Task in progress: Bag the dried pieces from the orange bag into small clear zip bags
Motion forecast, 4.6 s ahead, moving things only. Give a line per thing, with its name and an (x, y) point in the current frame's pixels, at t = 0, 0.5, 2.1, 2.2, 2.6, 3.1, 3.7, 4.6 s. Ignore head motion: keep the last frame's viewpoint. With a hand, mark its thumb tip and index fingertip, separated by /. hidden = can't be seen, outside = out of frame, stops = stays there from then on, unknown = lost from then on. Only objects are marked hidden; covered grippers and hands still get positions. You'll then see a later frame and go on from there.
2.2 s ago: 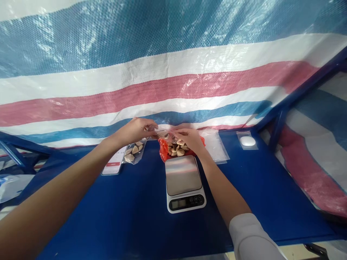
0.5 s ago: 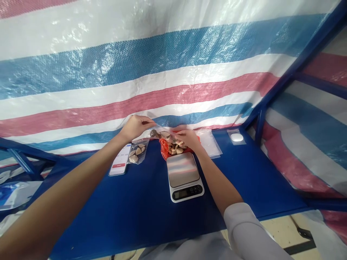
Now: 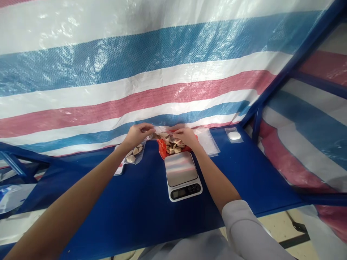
left hand: (157, 130)/(154, 129) (154, 133)/(151, 135) (151, 127)/(150, 129) (152, 127)/(151, 129) (152, 125)/(151, 127) (152, 124)/(151, 126) (152, 124)/(151, 126) (153, 127)/(152, 130)
right hand: (173, 135)/(171, 137) (174, 135)/(172, 135) (166, 139)/(170, 145) (167, 138)/(169, 144) (170, 135)/(170, 139) (171, 135)/(170, 137) (170, 134)/(169, 134) (172, 136)/(171, 138)

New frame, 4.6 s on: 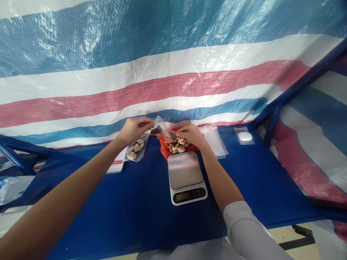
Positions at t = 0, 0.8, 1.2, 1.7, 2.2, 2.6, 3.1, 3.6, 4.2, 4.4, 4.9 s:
left hand: (157, 124)/(154, 126) (156, 125)/(152, 128) (150, 128)/(147, 129) (152, 122)/(149, 124) (157, 125)/(154, 126) (154, 124)/(153, 126) (157, 126)/(155, 127) (155, 124)/(152, 126) (156, 126)/(153, 127) (156, 125)/(155, 127) (154, 128)/(152, 127)

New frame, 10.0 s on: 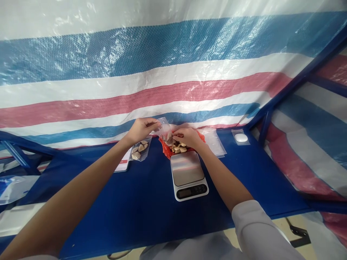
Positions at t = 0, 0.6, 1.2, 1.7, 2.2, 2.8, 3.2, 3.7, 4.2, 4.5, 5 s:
clear zip bag: (165, 130) (166, 129) (165, 130) (164, 130) (165, 131) (164, 131) (162, 131) (168, 144) (177, 155) (179, 163) (193, 160)
left hand: (163, 125)/(160, 129) (161, 125)/(159, 130) (160, 126)/(158, 128) (159, 125)/(156, 130) (159, 127)/(157, 130) (158, 127)/(156, 129) (156, 127)/(153, 129) (157, 141)/(156, 142) (166, 154)/(164, 149) (183, 155)/(180, 153) (196, 152)/(193, 152)
right hand: (174, 136)/(172, 137) (175, 134)/(174, 137) (175, 133)/(173, 135) (176, 133)/(176, 132) (177, 133)/(176, 134) (176, 133)/(175, 133) (176, 131)/(176, 131) (182, 140)/(182, 138) (191, 150)/(190, 150) (191, 153)/(189, 151) (207, 150)/(204, 146)

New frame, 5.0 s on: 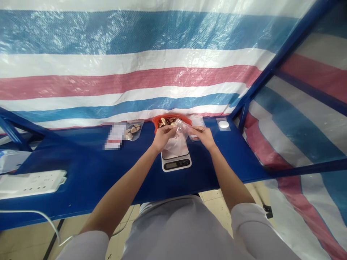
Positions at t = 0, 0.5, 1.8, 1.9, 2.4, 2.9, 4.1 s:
clear zip bag: (178, 137) (196, 129) (197, 127) stops
left hand: (179, 128)/(178, 130) (190, 129)/(189, 128) (197, 138)/(197, 139) (198, 138)/(198, 139) (197, 139)/(196, 137) (199, 139)/(198, 138) (156, 147)/(154, 138)
right hand: (189, 129)/(189, 128) (203, 120)/(203, 121) (197, 124)/(194, 121) (196, 125)/(192, 121) (194, 127)/(190, 124) (196, 125)/(193, 123) (191, 143)/(188, 137)

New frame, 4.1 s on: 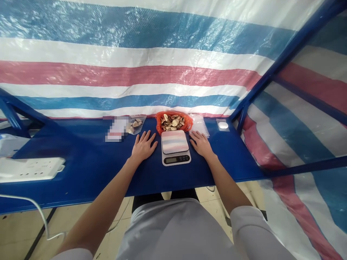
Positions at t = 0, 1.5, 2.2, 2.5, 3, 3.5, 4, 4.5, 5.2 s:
clear zip bag of dried slices: (135, 125) (138, 120) (138, 122) (139, 121) (152, 123) (167, 136) (167, 132) (167, 136) (170, 136)
left hand: (156, 142)/(155, 134) (141, 127)/(144, 121) (141, 125)/(144, 123) (141, 125)/(144, 121) (154, 125)/(152, 120) (163, 136)/(164, 130) (160, 130)/(160, 128) (170, 123)/(168, 131) (172, 125)/(169, 129)
right hand: (191, 140)/(188, 135) (192, 134)/(189, 130) (192, 134)/(189, 130) (192, 133)/(190, 130) (189, 130)/(186, 125) (176, 129)/(174, 123) (174, 130)/(173, 129) (170, 130)/(168, 129) (170, 129)/(169, 130)

